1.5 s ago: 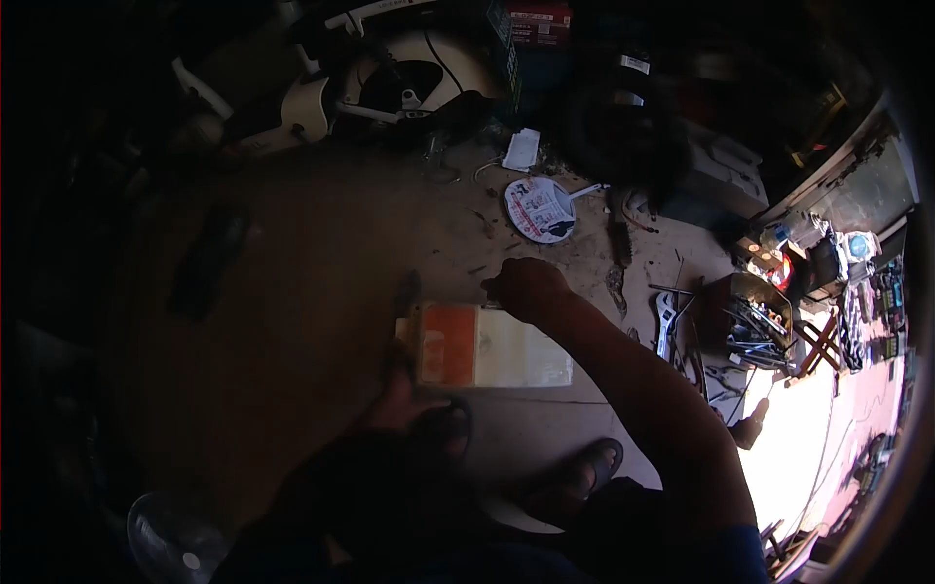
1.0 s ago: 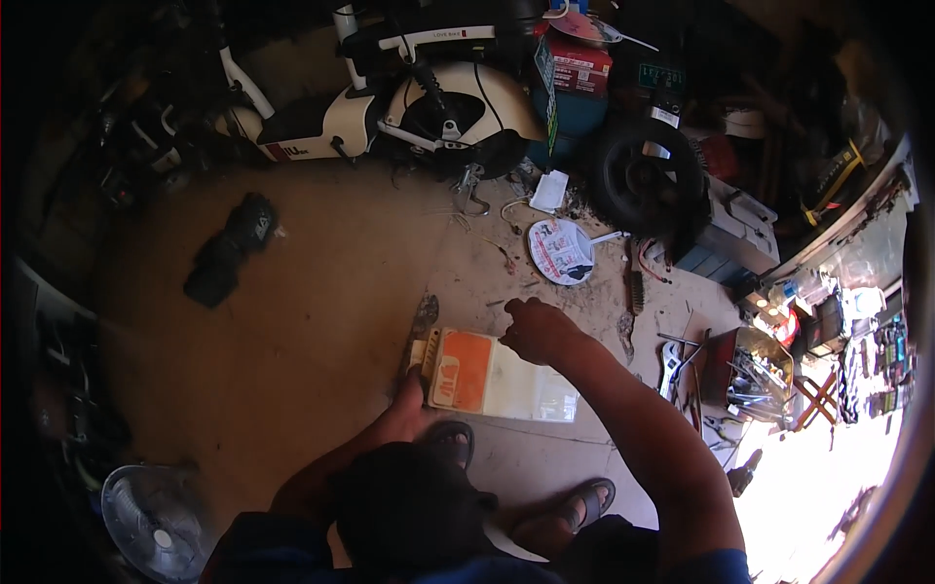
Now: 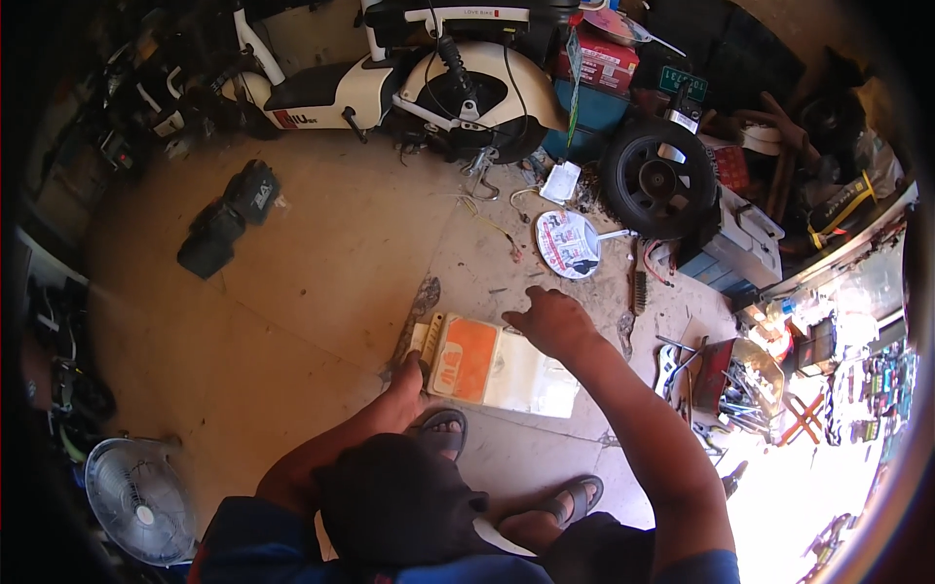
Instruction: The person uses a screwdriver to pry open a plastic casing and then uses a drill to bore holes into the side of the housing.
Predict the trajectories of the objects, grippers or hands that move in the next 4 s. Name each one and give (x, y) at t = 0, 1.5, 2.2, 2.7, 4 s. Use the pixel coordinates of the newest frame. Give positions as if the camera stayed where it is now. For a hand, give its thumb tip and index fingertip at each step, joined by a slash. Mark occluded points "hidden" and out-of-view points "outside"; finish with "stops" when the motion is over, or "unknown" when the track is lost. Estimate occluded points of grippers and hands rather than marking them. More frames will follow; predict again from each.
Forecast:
cream plastic battery casing with orange label: (494, 366) (487, 378) (487, 374) (482, 373) (558, 409)
left hand: (415, 349)/(439, 346) (409, 316)/(417, 329) (415, 315)/(422, 331) (413, 315)/(426, 329) (542, 386)/(558, 347)
right hand: (516, 318)/(528, 309) (629, 382)/(626, 378) (593, 372)/(606, 378) (569, 347)/(567, 364) (599, 436)/(581, 447)

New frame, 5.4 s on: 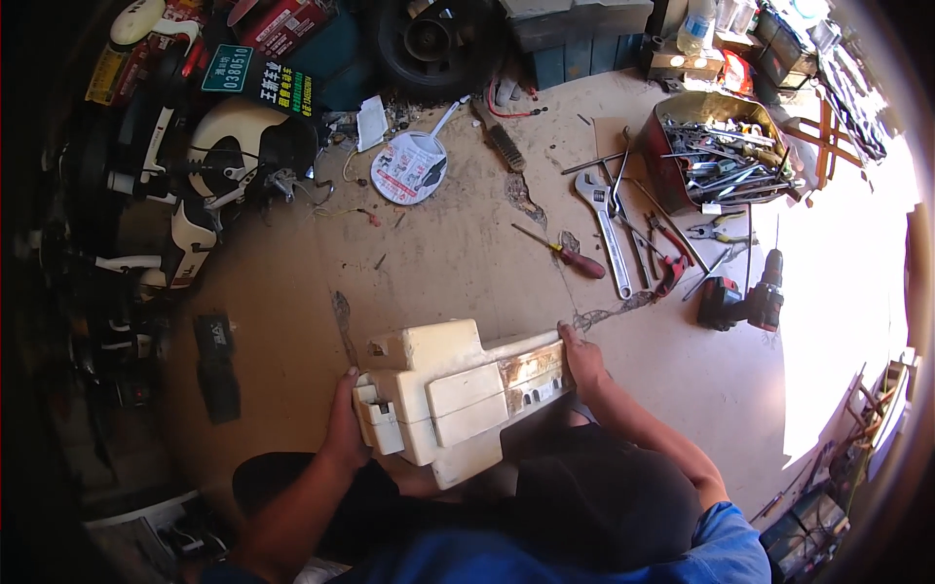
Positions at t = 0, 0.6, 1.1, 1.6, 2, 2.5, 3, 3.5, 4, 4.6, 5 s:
cream plastic battery casing with orange label: (456, 400) (433, 367) (445, 357) stops
screwdriver with red and yellow handle: (561, 253) (561, 253) (561, 253) (550, 255) (565, 362) (540, 352) (550, 341) (579, 338) (552, 342) (556, 344) (577, 333)
left hand: (350, 370)/(392, 373) (332, 348)/(350, 349) (344, 337)/(360, 336) (337, 339)/(355, 330) stops
right hand: (564, 321)/(557, 350) (531, 304)/(545, 318) (545, 301)/(560, 294) (567, 271)/(562, 257) (567, 374)/(555, 345) (545, 361)/(546, 348) (548, 345)/(578, 348) (574, 339)/(596, 349) (552, 347)/(579, 351) (557, 348)/(582, 362) (584, 340)/(602, 351)

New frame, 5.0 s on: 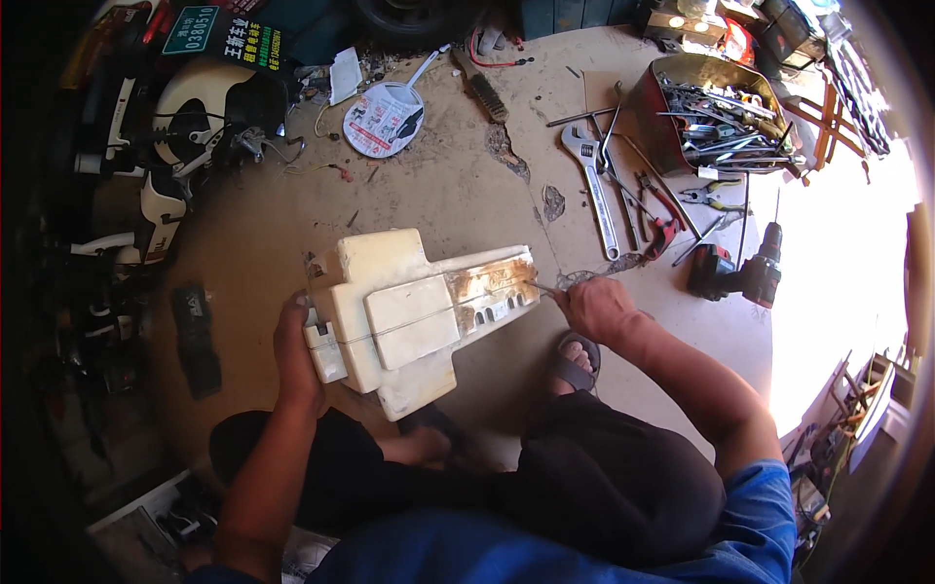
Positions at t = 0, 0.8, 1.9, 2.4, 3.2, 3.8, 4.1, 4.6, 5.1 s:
screwdriver with red and yellow handle: (560, 295) (592, 298) (550, 284) (551, 283) (545, 285) (506, 287) (546, 285) stops
right hand: (567, 303)/(587, 315) (590, 296)/(599, 302) (560, 293)/(561, 300) (557, 292)/(561, 298) (552, 292)/(556, 298) (506, 300)/(518, 304) (551, 291)/(556, 298) (552, 280)/(559, 289) (556, 289)/(559, 290)

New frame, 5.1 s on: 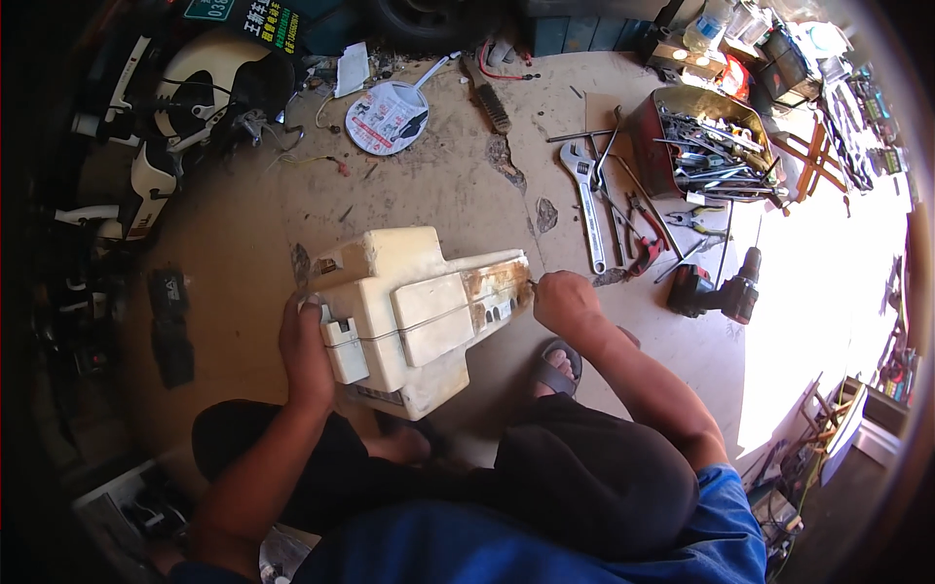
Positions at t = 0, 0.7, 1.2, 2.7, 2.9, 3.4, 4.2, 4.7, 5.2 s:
cream plastic battery casing with orange label: (418, 317) (413, 309) (409, 316) (478, 245) (490, 256) (500, 265) (476, 222) (455, 229) (454, 239)
screwdriver with red and yellow handle: (536, 286) (491, 297) (537, 277) (598, 264) (597, 281) (579, 284) (583, 342) (539, 304) (531, 296)
left hand: (308, 304)/(322, 290) (308, 304)/(320, 296) (310, 303)/(315, 289) (480, 293)/(450, 198) (502, 322)/(481, 230) (494, 326)/(480, 222) (483, 209)/(424, 110) (489, 207)/(424, 111) (495, 203)/(431, 114)
right hand: (544, 296)/(546, 298) (505, 313)/(507, 316) (526, 276)/(536, 286) (593, 193)/(575, 208) (605, 226)/(579, 236) (572, 279)/(567, 277) (593, 377)/(596, 346) (576, 327)/(555, 309) (561, 319)/(554, 312)

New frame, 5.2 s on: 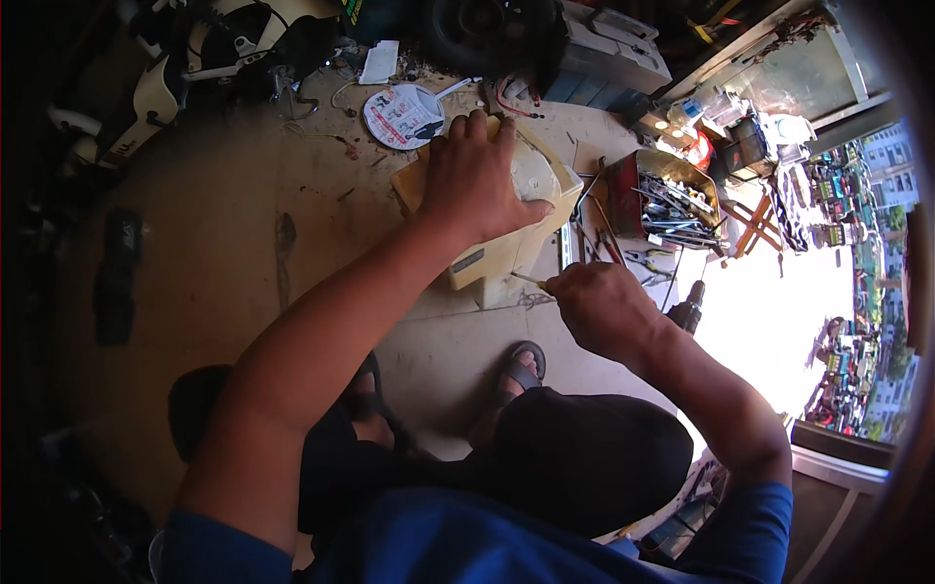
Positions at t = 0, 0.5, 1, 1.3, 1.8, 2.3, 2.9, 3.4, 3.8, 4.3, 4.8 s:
cream plastic battery casing with orange label: (494, 226) (505, 229) (505, 227) (502, 236) (508, 237) (488, 213) (506, 219) (479, 203) (478, 204) (486, 204) (474, 203)
screwdriver with red and yellow handle: (545, 285) (555, 301) (576, 298) (555, 300) (528, 313) (558, 299) (541, 298) (564, 286) (562, 275) (557, 298) (568, 273)
left hand: (534, 205)/(503, 123) (537, 209)/(506, 124) (535, 208)/(506, 120) (536, 212)/(508, 125) (546, 221)/(523, 129) (513, 174)/(467, 101) (541, 190)/(487, 119) (474, 157)/(412, 109) (476, 163)/(416, 116) (487, 163)/(425, 111) (464, 163)/(405, 117)
right hand: (568, 305)/(562, 299) (567, 303)/(560, 301) (574, 294)/(570, 292) (565, 299)/(560, 297) (541, 311)/(540, 310) (568, 318)/(560, 307) (549, 320)/(545, 316) (562, 312)/(560, 298) (563, 303)/(560, 295) (555, 316)/(553, 313) (561, 294)/(561, 289)

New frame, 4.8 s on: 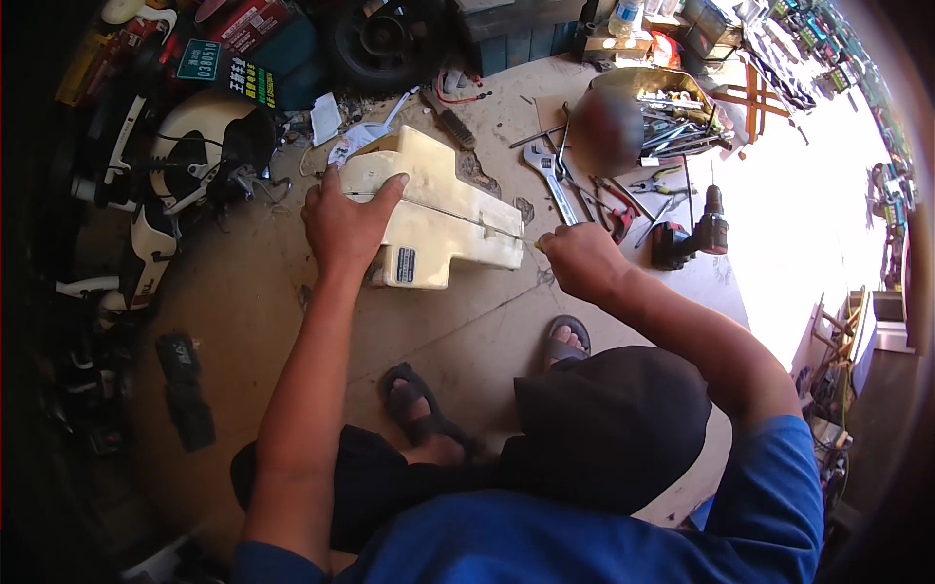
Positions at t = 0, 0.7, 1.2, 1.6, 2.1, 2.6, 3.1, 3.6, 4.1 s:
cream plastic battery casing with orange label: (431, 213) (429, 217) (465, 217) (477, 242) (478, 247) (477, 254) (470, 257) (469, 255) (482, 252)
screwdriver with red and yellow handle: (538, 244) (567, 242) (619, 318) (619, 318) (619, 318) (619, 318) (619, 318) (638, 314) (613, 202)
left hand: (399, 184)/(337, 169) (403, 192)/(339, 164) (488, 233)/(450, 144) (513, 296)/(453, 185) (501, 302)/(437, 193) (484, 302)/(438, 198) (464, 242)/(447, 216) (451, 227)/(445, 216) (442, 232)/(432, 222)
right hand: (561, 260)/(558, 255) (580, 261)/(587, 250) (594, 232)/(606, 211) (497, 175)/(487, 184) (503, 181)/(496, 183) (517, 191)/(508, 190) (578, 217)/(574, 217) (638, 348)/(652, 328) (645, 245)/(648, 223)

